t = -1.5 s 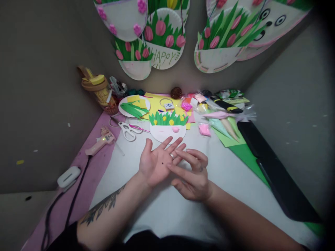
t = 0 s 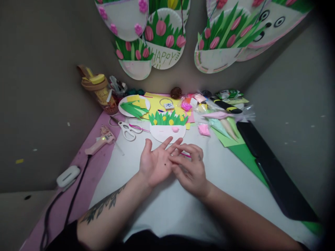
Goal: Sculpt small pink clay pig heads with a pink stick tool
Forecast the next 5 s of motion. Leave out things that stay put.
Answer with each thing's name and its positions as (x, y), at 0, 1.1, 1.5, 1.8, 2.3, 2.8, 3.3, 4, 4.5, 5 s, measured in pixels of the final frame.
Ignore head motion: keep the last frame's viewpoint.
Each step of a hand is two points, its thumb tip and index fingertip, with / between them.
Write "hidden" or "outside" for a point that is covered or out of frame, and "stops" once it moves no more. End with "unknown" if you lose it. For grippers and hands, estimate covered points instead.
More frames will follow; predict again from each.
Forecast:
pink clay pig head: (175, 129) (175, 129) (175, 129) (175, 129) (175, 129) (175, 129) (175, 129) (175, 126) (184, 119) (193, 123)
left hand: (149, 137)/(173, 136) (150, 137)/(170, 136) (146, 137)/(160, 134) (142, 137)/(152, 134) (143, 138)/(152, 135) (144, 137)/(153, 135) (168, 137)/(168, 130) (177, 125)/(175, 124) (189, 123)/(186, 117) (194, 127)/(195, 119)
right hand: (174, 165)/(169, 159) (171, 167)/(168, 169) (180, 145)/(179, 146) (177, 126)/(177, 127) (176, 127)/(175, 128) (177, 127)/(176, 128) (192, 117)/(194, 117) (194, 118)/(195, 119) (206, 113)/(204, 116) (202, 124)/(200, 123)

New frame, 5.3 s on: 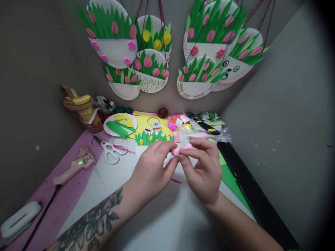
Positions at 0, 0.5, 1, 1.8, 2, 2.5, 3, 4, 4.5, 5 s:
right hand: (182, 155)/(180, 153) (180, 154)/(178, 154) (179, 153)/(179, 150) (183, 160)/(181, 155) (181, 163)/(179, 155) (180, 162)/(179, 153) (179, 160)/(176, 150) (179, 163)/(177, 150) (178, 163)/(175, 150) (188, 162)/(189, 144)

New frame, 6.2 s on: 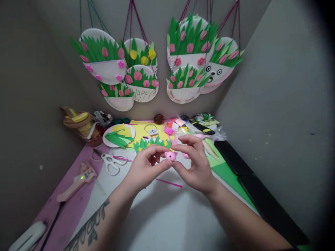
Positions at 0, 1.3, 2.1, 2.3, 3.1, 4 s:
left hand: (173, 159)/(170, 154) (164, 153)/(157, 135) (165, 153)/(158, 137) (164, 152)/(158, 137) (165, 152)/(152, 135) (163, 153)/(151, 134)
right hand: (173, 160)/(172, 150) (173, 164)/(170, 156) (172, 164)/(169, 156) (172, 164)/(169, 156) (174, 160)/(172, 155) (174, 162)/(172, 156)

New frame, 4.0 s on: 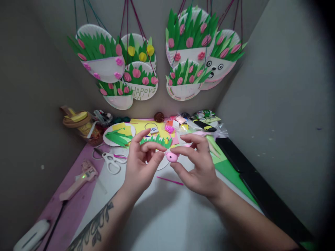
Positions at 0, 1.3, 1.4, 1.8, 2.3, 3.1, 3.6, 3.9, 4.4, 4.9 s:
tiny black clay ball: (171, 158) (169, 155) (168, 154) (168, 155) (169, 155) (170, 153) (171, 153) (173, 150) (168, 153) (169, 152)
left hand: (163, 151)/(150, 132) (170, 156)/(164, 135) (170, 155)/(163, 134) (170, 156)/(163, 134) (171, 157)/(165, 135) (171, 155)/(163, 134) (172, 156)/(164, 136) (164, 150)/(156, 132) (170, 154)/(156, 135) (169, 153)/(156, 135)
right hand: (174, 160)/(172, 153) (173, 159)/(171, 147) (177, 157)/(177, 143) (183, 150)/(180, 150) (182, 151)/(179, 153) (173, 155)/(171, 147) (173, 157)/(173, 149) (173, 154)/(172, 147) (172, 155)/(169, 149) (172, 156)/(169, 150)

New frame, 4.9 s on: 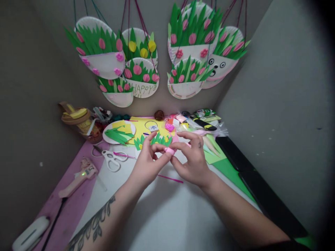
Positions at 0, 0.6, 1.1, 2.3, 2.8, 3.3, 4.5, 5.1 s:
pink clay pig head: (170, 151) (170, 149) (166, 151) (162, 153) stops
left hand: (171, 151)/(157, 133) (173, 153)/(157, 133) (144, 161)/(136, 149) (139, 177)/(142, 177) (138, 182)/(143, 178) (143, 179)/(147, 181) (151, 175)/(149, 170) (126, 167)/(145, 162)
right hand: (173, 154)/(170, 148) (173, 153)/(171, 146) (167, 153)/(165, 148) (177, 146)/(174, 141) (151, 183)/(148, 184) (154, 182)/(150, 183) (153, 177)/(148, 177) (142, 199)/(132, 193)

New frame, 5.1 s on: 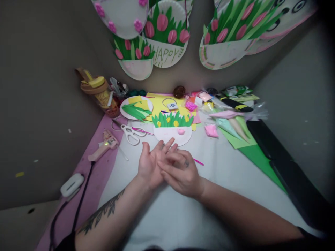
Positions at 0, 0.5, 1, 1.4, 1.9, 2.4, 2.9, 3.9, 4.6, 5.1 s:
left hand: (146, 140)/(165, 138) (142, 139)/(163, 139) (143, 139)/(164, 138) (142, 139)/(163, 137) (142, 139)/(164, 137) (140, 140)/(165, 134) (139, 140)/(164, 134) (133, 137)/(159, 131) stops
right hand: (164, 171)/(156, 164) (163, 177)/(156, 166) (163, 175)/(157, 166) (162, 175)/(156, 166) (163, 176)/(157, 165) (170, 171)/(163, 160) (161, 181)/(155, 168) (157, 183)/(153, 165) (157, 181)/(153, 163) (159, 181)/(156, 164)

